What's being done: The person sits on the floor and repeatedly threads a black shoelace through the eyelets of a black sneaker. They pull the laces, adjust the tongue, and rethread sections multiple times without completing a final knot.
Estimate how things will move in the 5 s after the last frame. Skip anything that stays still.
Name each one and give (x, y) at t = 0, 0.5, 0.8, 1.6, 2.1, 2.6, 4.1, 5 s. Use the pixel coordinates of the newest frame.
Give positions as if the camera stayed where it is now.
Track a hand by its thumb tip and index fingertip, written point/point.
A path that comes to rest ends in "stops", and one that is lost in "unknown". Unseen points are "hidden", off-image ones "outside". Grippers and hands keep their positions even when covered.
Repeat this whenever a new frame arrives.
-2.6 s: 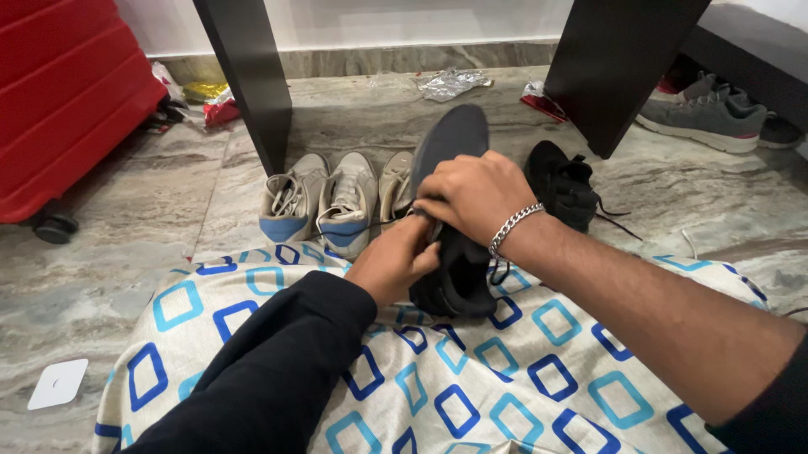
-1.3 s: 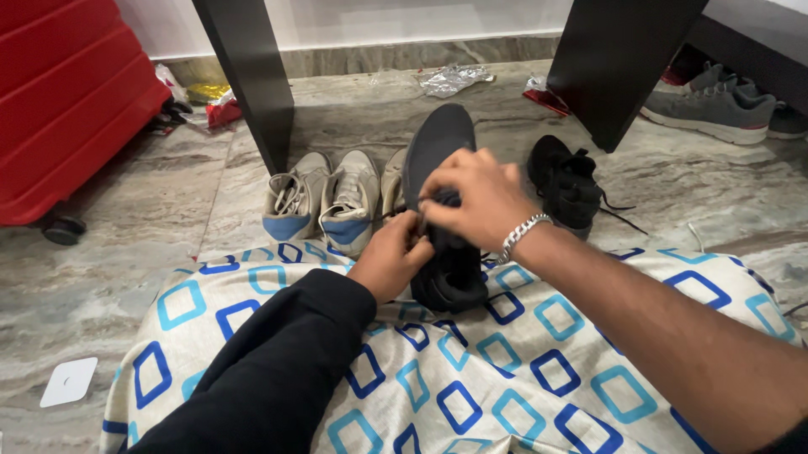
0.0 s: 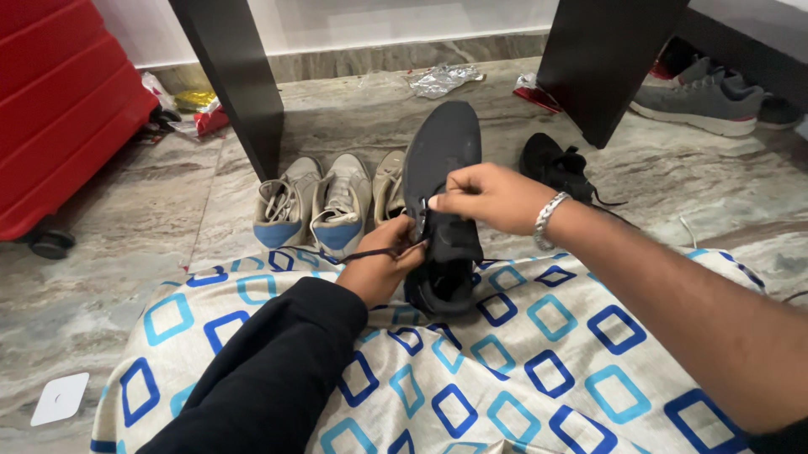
black sneaker: (443, 211) (428, 211) (437, 212) (443, 214) (435, 216) (435, 217) (426, 214) (440, 219)
black shoelace: (410, 245) (415, 220) (425, 213) (410, 232) (424, 209) (408, 248) (427, 219) (373, 203)
left hand: (426, 248)/(419, 242) (421, 242)/(409, 243) (427, 244)/(418, 237) (434, 252)/(428, 240) (426, 243)/(410, 241) (429, 252)/(429, 228) (424, 240)/(406, 244) (436, 246)/(413, 245)
right hand: (433, 203)/(467, 213) (437, 221)/(447, 228) (466, 201)/(487, 203) (430, 222)/(445, 218) (454, 207)/(478, 221) (411, 226)/(442, 206) (451, 203)/(450, 235) (384, 148)/(367, 142)

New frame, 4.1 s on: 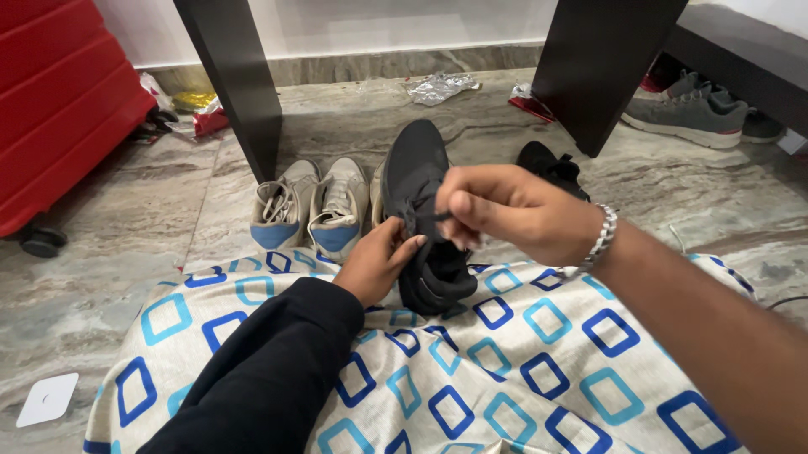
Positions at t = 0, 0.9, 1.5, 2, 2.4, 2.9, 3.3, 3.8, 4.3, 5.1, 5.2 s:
black sneaker: (424, 214) (438, 219) (435, 215) (434, 213) (437, 213) (445, 215) (419, 213) (425, 213) (431, 212) (420, 212) (419, 213)
black shoelace: (429, 217) (373, 202) (472, 171) (448, 175) (427, 213) (457, 187) (442, 194) (450, 220) (455, 215) (440, 210) (446, 213)
left hand: (421, 239)/(403, 243) (433, 246)/(411, 245) (436, 249)/(410, 248) (439, 251)/(415, 245) (439, 253)/(419, 247) (436, 257)/(417, 249) (402, 248)/(391, 244) (407, 250)/(397, 237) (409, 254)/(399, 240) (425, 204)/(418, 194) (440, 208)/(439, 194)
right hand: (454, 200)/(450, 232) (386, 147)/(368, 141) (476, 140)/(512, 143) (437, 234)/(437, 229) (426, 195)/(425, 192) (449, 146)/(452, 145) (529, 184)/(539, 175) (449, 218)/(453, 231) (461, 217)/(458, 230) (438, 225)/(448, 225) (439, 228)/(448, 224)

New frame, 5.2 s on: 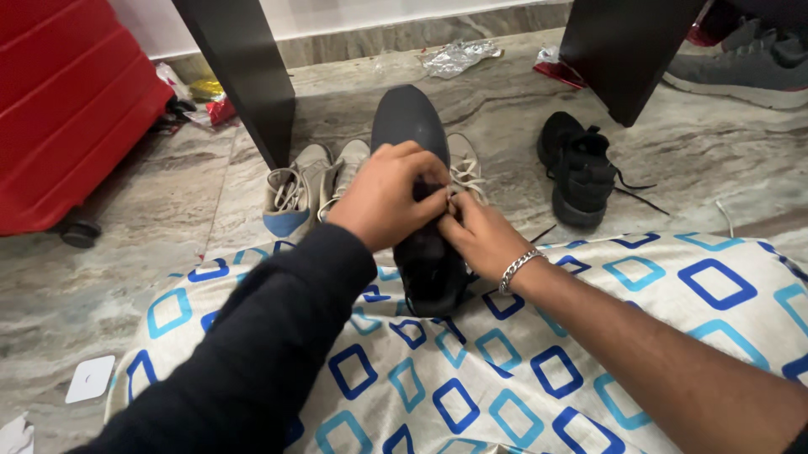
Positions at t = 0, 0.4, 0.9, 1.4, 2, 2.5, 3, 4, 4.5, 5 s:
black shoelace: (446, 202) (458, 208) (453, 179) (449, 198) (436, 156) (443, 191) (428, 143) (436, 194) (437, 194) (423, 143)
left hand: (440, 197)/(437, 182) (439, 200)/(455, 197) (433, 159)/(445, 153) (440, 194)/(445, 179) (418, 104)/(413, 111) (433, 189)/(443, 175) (396, 91)/(400, 92) (425, 183)/(440, 165) (426, 170)/(433, 169) (406, 77)/(406, 75)
right hand: (443, 216)/(455, 210) (451, 227)/(449, 206) (457, 224)/(465, 203) (453, 223)/(460, 206) (453, 225)/(458, 209) (448, 231)/(451, 213) stops

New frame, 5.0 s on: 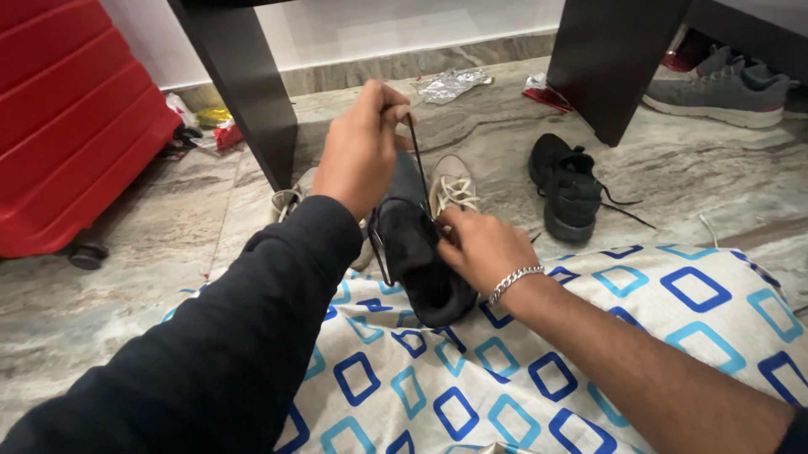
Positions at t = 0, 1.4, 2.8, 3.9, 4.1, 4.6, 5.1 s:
black sneaker: (410, 231) (445, 199) (425, 216) (433, 218) stops
black shoelace: (419, 164) (332, 234) (443, 214) (413, 197) (415, 200) (410, 211) (439, 188)
left hand: (402, 106)/(403, 104) (294, 176)/(236, 160) (401, 237)/(391, 238) (414, 253)/(401, 245) stops
right hand: (442, 244)/(442, 225) (484, 215)/(486, 208) (462, 243)/(459, 236) (426, 173)/(425, 185) (418, 177)/(432, 184) (406, 194)/(407, 206) (433, 172)/(454, 163)

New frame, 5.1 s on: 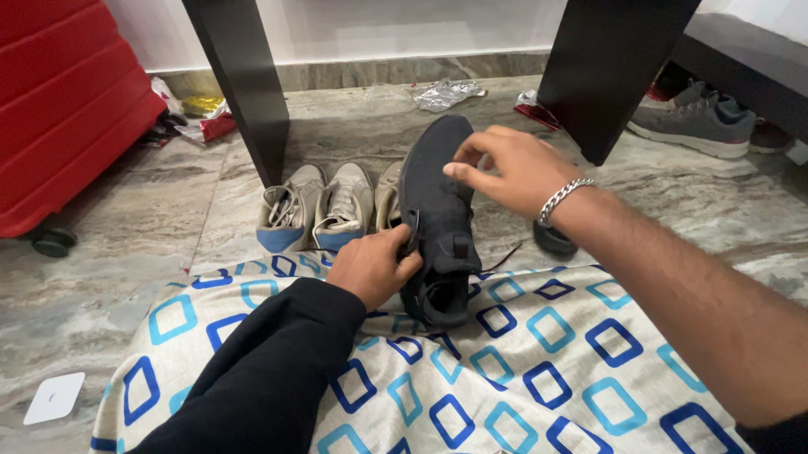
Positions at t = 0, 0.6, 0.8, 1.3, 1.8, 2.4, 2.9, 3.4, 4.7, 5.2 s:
black shoelace: (448, 189) (400, 227) (400, 235) (402, 222) (415, 224) (430, 164) (469, 179) (418, 228) (493, 166) (421, 221)
right hand: (445, 173)/(464, 166) (413, 235)/(407, 211) (422, 227)/(441, 233) (399, 249)/(406, 196) (415, 214)/(420, 206) (447, 117)/(441, 106) (498, 159)/(492, 162) (419, 219)/(432, 198) (565, 42)/(553, 81) (421, 208)/(434, 183)

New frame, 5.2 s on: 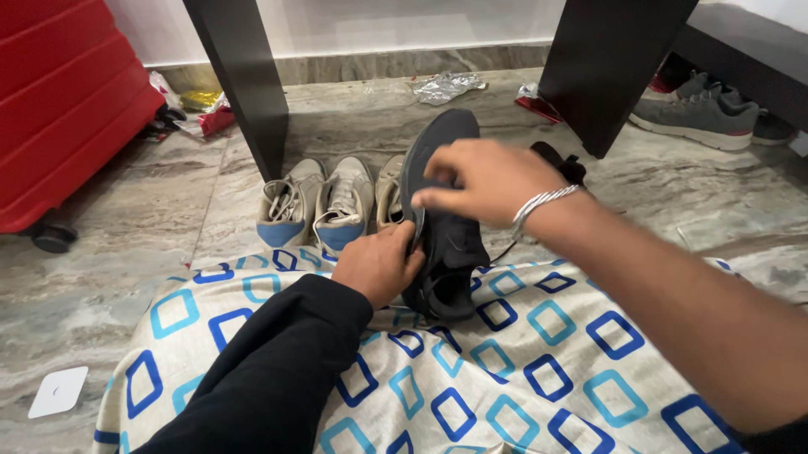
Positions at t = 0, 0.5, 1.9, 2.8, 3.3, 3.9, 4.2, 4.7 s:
black shoelace: (423, 217) (429, 187) (414, 259) (422, 209) (427, 178) (435, 327) (439, 329) (436, 337)
left hand: (421, 251)/(409, 241) (427, 249)/(413, 245) (416, 231)/(407, 232) (413, 237)/(406, 227) (407, 222)/(403, 229) (423, 244)/(413, 245) (405, 208)/(401, 214) (403, 195)/(400, 205)
right hand: (423, 204)/(436, 179) (436, 148)/(435, 155) (475, 157)/(493, 149) (371, 258)/(322, 235) (456, 169)/(467, 169) (476, 213)/(483, 217) (475, 215)/(480, 218) (466, 195)/(454, 206)

